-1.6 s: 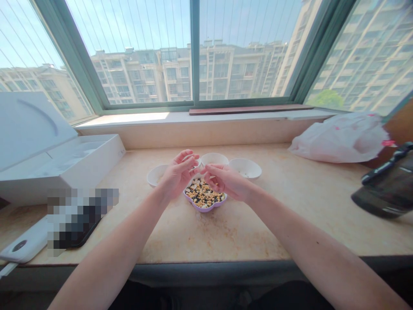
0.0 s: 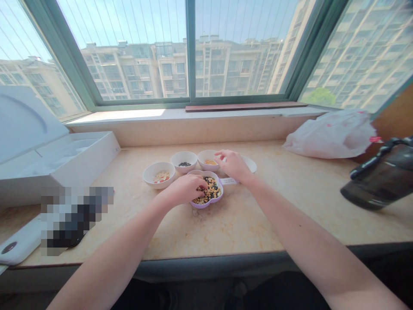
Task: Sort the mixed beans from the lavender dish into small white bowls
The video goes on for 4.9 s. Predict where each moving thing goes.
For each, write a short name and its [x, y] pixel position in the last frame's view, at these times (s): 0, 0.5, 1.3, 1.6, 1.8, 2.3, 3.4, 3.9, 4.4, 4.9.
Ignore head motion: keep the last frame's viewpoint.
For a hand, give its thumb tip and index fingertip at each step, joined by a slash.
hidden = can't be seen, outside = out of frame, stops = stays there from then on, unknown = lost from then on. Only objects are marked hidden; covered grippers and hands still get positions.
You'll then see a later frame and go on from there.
yellow soybean: hidden [206, 189] [191, 155] [200, 163] [202, 167] [211, 156] hidden hidden hidden hidden
black bean: hidden hidden hidden hidden hidden hidden hidden hidden [202, 191] [195, 159]
left hand: [201, 194]/[205, 196] [205, 191]/[206, 195] [192, 152]/[197, 154] [201, 166]/[203, 167] [202, 168]/[203, 170] [200, 173]/[202, 177] [190, 177]/[207, 173] [199, 194]/[197, 196] [197, 191]/[202, 197] [198, 157]/[191, 175]
right hand: [216, 158]/[214, 157] [212, 160]/[212, 161] [210, 163]/[207, 165] [203, 162]/[206, 173] [200, 168]/[203, 176] [210, 158]/[210, 161] [230, 149]/[226, 141] [209, 162]/[207, 161] [206, 166]/[203, 165] [206, 165]/[204, 165]

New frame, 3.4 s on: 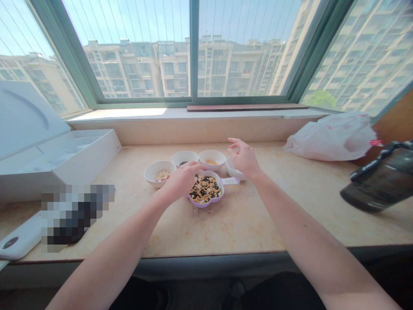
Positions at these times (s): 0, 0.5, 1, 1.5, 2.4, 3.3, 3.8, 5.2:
black bean: hidden hidden [202, 191] [196, 159] [185, 160] hidden hidden hidden
left hand: [191, 177]/[207, 173] [199, 193]/[197, 196] [198, 190]/[202, 197] [200, 157]/[192, 174] [184, 160]/[186, 163] [186, 161]/[188, 159] [187, 164]/[190, 163] [205, 193]/[205, 197]
right hand: [231, 149]/[227, 141] [210, 162]/[208, 161] [207, 165]/[204, 165] [207, 165]/[204, 165] [198, 185]/[198, 188] [196, 191]/[196, 193] [198, 186]/[197, 188] [222, 154]/[218, 154]

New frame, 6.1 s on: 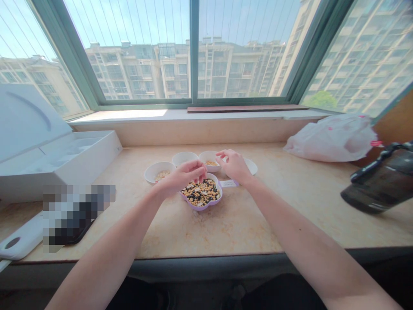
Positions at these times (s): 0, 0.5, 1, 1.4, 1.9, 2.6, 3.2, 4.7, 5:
yellow soybean: [205, 170] [195, 158] [202, 165] [203, 167] [212, 157] hidden hidden hidden hidden
black bean: hidden hidden hidden hidden hidden hidden [205, 179] [189, 153] [189, 154]
left hand: [208, 170]/[204, 177] [199, 156]/[195, 164] [204, 163]/[201, 166] [200, 168]/[201, 171] [202, 174]/[204, 172] [209, 196]/[210, 198] [204, 178]/[207, 181] [192, 153]/[190, 156] [192, 153]/[191, 157]
right hand: [217, 158]/[215, 158] [204, 165]/[206, 169] [203, 164]/[203, 173] [201, 169]/[204, 175] [211, 159]/[209, 160] [221, 159]/[216, 158] [212, 164]/[209, 165] [204, 196]/[204, 199] [203, 192]/[202, 197]

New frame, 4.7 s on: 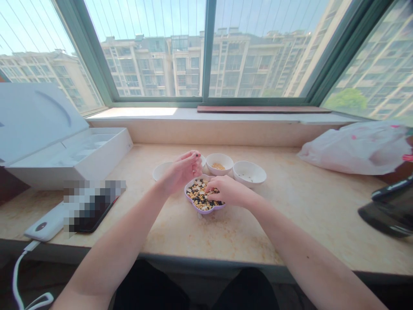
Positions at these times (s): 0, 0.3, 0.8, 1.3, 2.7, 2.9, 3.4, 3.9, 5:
pale bean: hidden hidden hidden [208, 179] [212, 170] [204, 165] [171, 170] hidden hidden
left hand: [200, 156]/[198, 158] [199, 155]/[199, 158] [200, 157]/[201, 157] [191, 159]/[194, 156] [210, 170]/[212, 172] [201, 166]/[202, 168] [169, 171]/[168, 175] [174, 169]/[171, 174] [184, 165]/[185, 168]
right hand: [209, 197]/[209, 200] [208, 193]/[207, 198] [211, 186]/[207, 191] [210, 182]/[207, 185] [211, 172]/[211, 175] [204, 183]/[206, 185] [205, 194]/[197, 195] [205, 195]/[202, 200] [207, 178]/[206, 180]

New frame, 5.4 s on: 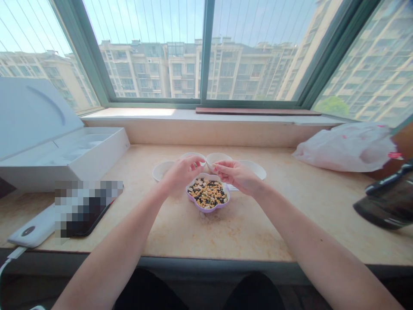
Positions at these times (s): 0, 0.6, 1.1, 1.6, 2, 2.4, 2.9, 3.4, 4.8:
pale bean: [214, 166] [215, 163] [210, 169] [182, 157] hidden hidden hidden hidden hidden
yellow soybean: hidden hidden hidden hidden hidden [214, 192] [209, 179] [229, 159] hidden
left hand: [202, 167]/[205, 164] [210, 165]/[212, 162] [211, 170]/[210, 169] [182, 157]/[181, 159] [169, 168]/[170, 169] [168, 171]/[168, 172] [168, 174]/[168, 175] [178, 163]/[178, 165] [206, 192]/[207, 199]
right hand: [213, 167]/[213, 170] [219, 161]/[220, 168] [208, 169]/[209, 175] [215, 196]/[214, 195] [219, 197]/[219, 203] [218, 193]/[215, 200] [209, 179]/[211, 185] [241, 150]/[238, 162] [220, 163]/[218, 163]

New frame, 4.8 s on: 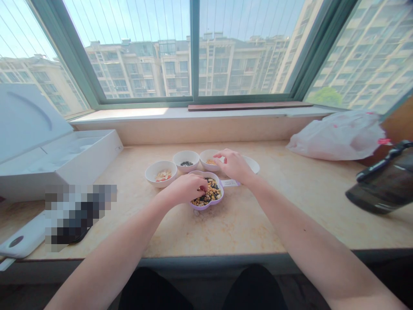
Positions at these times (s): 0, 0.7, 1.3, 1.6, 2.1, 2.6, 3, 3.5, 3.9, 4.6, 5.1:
yellow soybean: [205, 191] [202, 169] [188, 158] [197, 159] [203, 169] [213, 159] hidden hidden hidden hidden hidden
yellow soybean: hidden hidden hidden hidden hidden hidden hidden [210, 190] [210, 172] [205, 162] [204, 164]
left hand: [202, 190]/[204, 197] [203, 171]/[202, 173] [190, 159]/[184, 166] [198, 161]/[196, 163] [200, 171]/[203, 172] [210, 197]/[212, 194] [208, 195]/[213, 198] [207, 192]/[210, 196] [204, 176]/[210, 177] [203, 164]/[203, 158] [207, 164]/[206, 162]
right hand: [214, 160]/[212, 160] [214, 161]/[212, 161] [211, 162]/[210, 163] [204, 166]/[203, 172] [201, 172]/[203, 177] [214, 160]/[212, 162] [217, 156]/[214, 154] [215, 157]/[214, 156] [215, 157]/[214, 156] [204, 162]/[203, 170] [202, 167]/[199, 168]

